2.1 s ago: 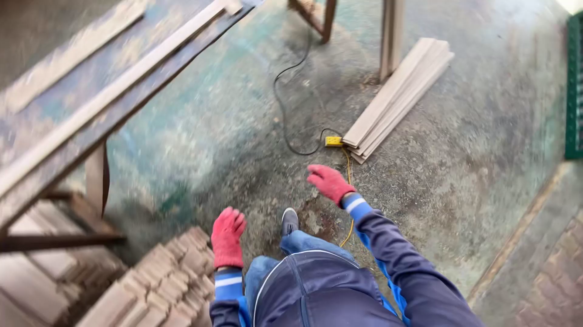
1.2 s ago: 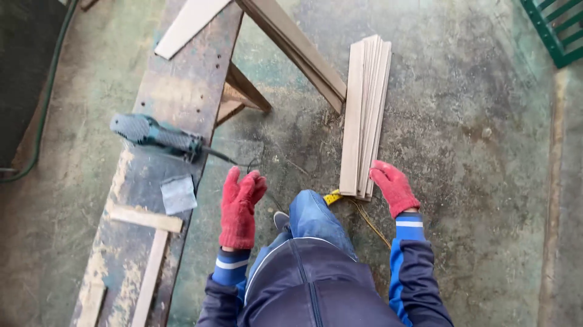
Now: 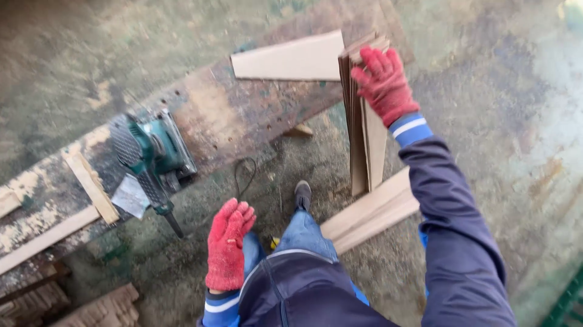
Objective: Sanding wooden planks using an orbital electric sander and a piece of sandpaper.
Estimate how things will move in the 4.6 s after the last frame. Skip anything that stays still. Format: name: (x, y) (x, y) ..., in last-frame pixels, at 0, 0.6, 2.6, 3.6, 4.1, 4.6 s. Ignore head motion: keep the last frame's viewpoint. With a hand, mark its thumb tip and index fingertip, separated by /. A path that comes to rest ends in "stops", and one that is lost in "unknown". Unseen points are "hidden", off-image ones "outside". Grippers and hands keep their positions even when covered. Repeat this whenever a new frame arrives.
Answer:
long pale wooden plank: (375, 132) (389, 163) (77, 224) (38, 251) (46, 260) (61, 258)
left hand: (235, 218)/(235, 202) (253, 223)/(253, 206) outside outside outside (1, 263)/outside
right hand: (364, 89)/(357, 69) (426, 147)/(433, 145) unknown

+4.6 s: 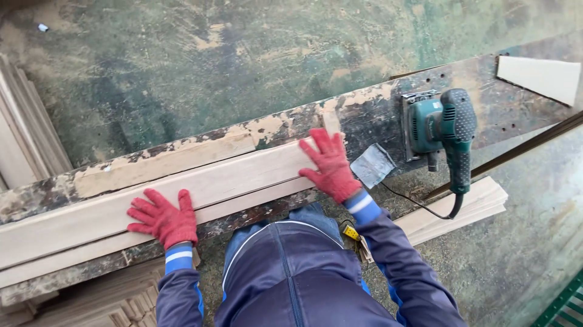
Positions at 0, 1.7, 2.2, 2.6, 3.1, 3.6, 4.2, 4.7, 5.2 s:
long pale wooden plank: (159, 198) (179, 153) stops
teal electric orbital sander: (441, 129) (240, 181) (178, 210) (170, 192) (131, 204) (71, 238) (3, 272) (54, 248) (165, 185)
left hand: (186, 192)/(148, 192) (228, 278)/(260, 232) (177, 252)/(197, 223) (178, 204)/(189, 185) (138, 210)/(159, 192) (64, 246)/(89, 225) (3, 272)/(37, 243) (60, 253)/(88, 227) (184, 194)/(200, 179)
right hand: (301, 173)/(302, 141) (255, 226)/(263, 212) (200, 241)/(193, 228) (175, 221)/(181, 205) (111, 244)/(117, 230) (45, 265)/(53, 258) outside (37, 284)/(50, 269) (155, 226)/(167, 211)

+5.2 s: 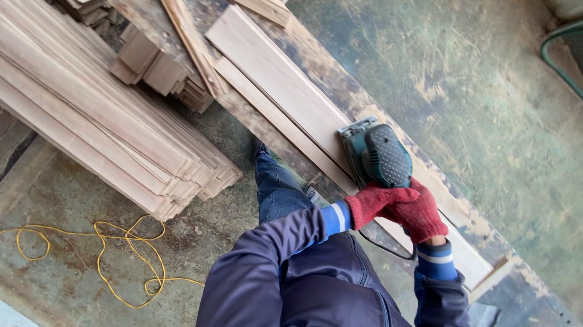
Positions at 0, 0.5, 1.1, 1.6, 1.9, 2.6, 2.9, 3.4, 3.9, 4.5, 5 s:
teal electric orbital sander: (376, 156) (430, 199) (381, 157) (316, 101) (268, 87) (239, 84) (267, 96) (373, 155) (451, 231) (415, 191) (331, 124)
left hand: (415, 194)/(408, 187) (463, 247)/(459, 245) (406, 201)/(426, 192) (355, 132)/(369, 126) (312, 124)/(316, 109) (270, 101)/(282, 105) (306, 113)/(310, 114) (423, 185)/(406, 176) (506, 282)/(479, 266) (464, 223)/(448, 218) (360, 148)/(366, 152)
right hand: (384, 191)/(390, 187) (435, 243)/(438, 238) (391, 199)/(393, 184) (329, 143)/(344, 137) (278, 122)/(296, 117) (262, 117)/(272, 104) (283, 131)/(297, 119) (387, 188)/(394, 182) (460, 257)/(465, 264) (426, 221)/(434, 221) (346, 165)/(353, 149)

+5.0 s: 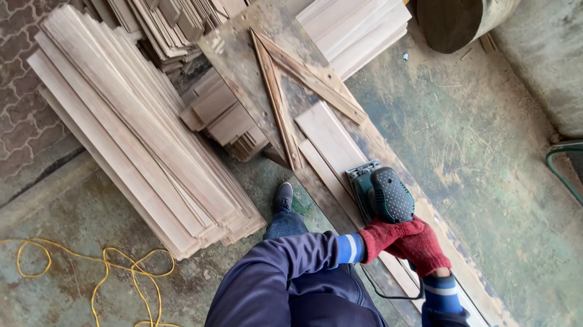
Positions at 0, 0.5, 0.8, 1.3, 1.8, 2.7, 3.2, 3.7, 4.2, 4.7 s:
teal electric orbital sander: (383, 193) (341, 140) (328, 121) (336, 142) (342, 149) (350, 127) (337, 117) (381, 188) (433, 272) (427, 244)
left hand: (416, 225)/(410, 226) (376, 161)/(360, 165) (364, 140)/(352, 146) (371, 157)/(360, 162) (387, 167)/(368, 171) (388, 144)/(368, 149) (374, 133)/(364, 139) (422, 216)/(404, 215) (463, 318)/(462, 316) (459, 277)/(439, 271)
right hand: (389, 233)/(395, 219) (354, 159)/(354, 158) (343, 149)/(348, 144) (353, 164)/(353, 163) (369, 169)/(359, 167) (360, 167)/(362, 159) (351, 148)/(355, 136) (395, 222)/(396, 215) (438, 311)/(441, 299) (445, 273)/(440, 272)

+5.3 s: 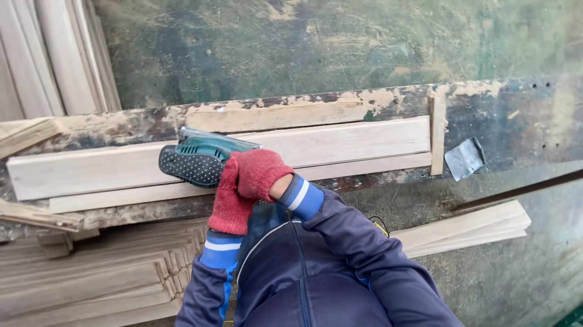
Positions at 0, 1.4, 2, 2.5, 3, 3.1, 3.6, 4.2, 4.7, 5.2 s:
teal electric orbital sander: (205, 161) (417, 129) (364, 144) (426, 132) (408, 129) (395, 128) (352, 134) (310, 149) (259, 156) (195, 176)
left hand: (228, 157)/(245, 156) (473, 128)/(463, 130) (415, 132)/(389, 142) (478, 125)/(461, 135) (464, 125)/(450, 131) (448, 127)/(438, 132) (378, 172)/(381, 173) (352, 164)/(350, 160) (294, 166)/(306, 156) (214, 192)/(224, 176)
right hand: (255, 163)/(264, 162) (454, 157)/(449, 140) (405, 160)/(394, 145) (468, 150)/(462, 145) (440, 146)/(444, 141) (428, 148)/(433, 142) (383, 158)/(388, 147) (340, 174)/(349, 165) (303, 167)/(296, 152) (239, 162)/(230, 159)

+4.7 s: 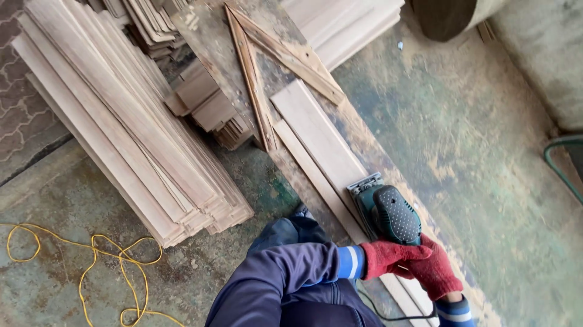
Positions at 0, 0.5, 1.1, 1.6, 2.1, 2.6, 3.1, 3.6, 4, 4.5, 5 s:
teal electric orbital sander: (387, 212) (343, 168) (310, 114) (319, 126) (315, 128) (334, 151) (318, 136) (311, 120) (338, 158) (366, 179) (311, 127)
left hand: (424, 253)/(427, 255) (375, 202)/(380, 199) (344, 129)/(342, 134) (351, 142)/(349, 147) (348, 143)/(347, 148) (359, 168)/(367, 173) (354, 152)/(351, 156) (345, 138)/(345, 141) (366, 182)/(375, 187) (389, 204)/(394, 213) (342, 136)/(335, 147)
right hand: (403, 254)/(405, 239) (374, 197)/(366, 187) (343, 130)/(332, 130) (338, 147)/(335, 148) (346, 146)/(333, 147) (354, 195)/(356, 178) (343, 156)/(340, 156) (332, 143)/(337, 143) (359, 200)/(359, 191) (381, 221)/(384, 213) (351, 142)/(337, 138)

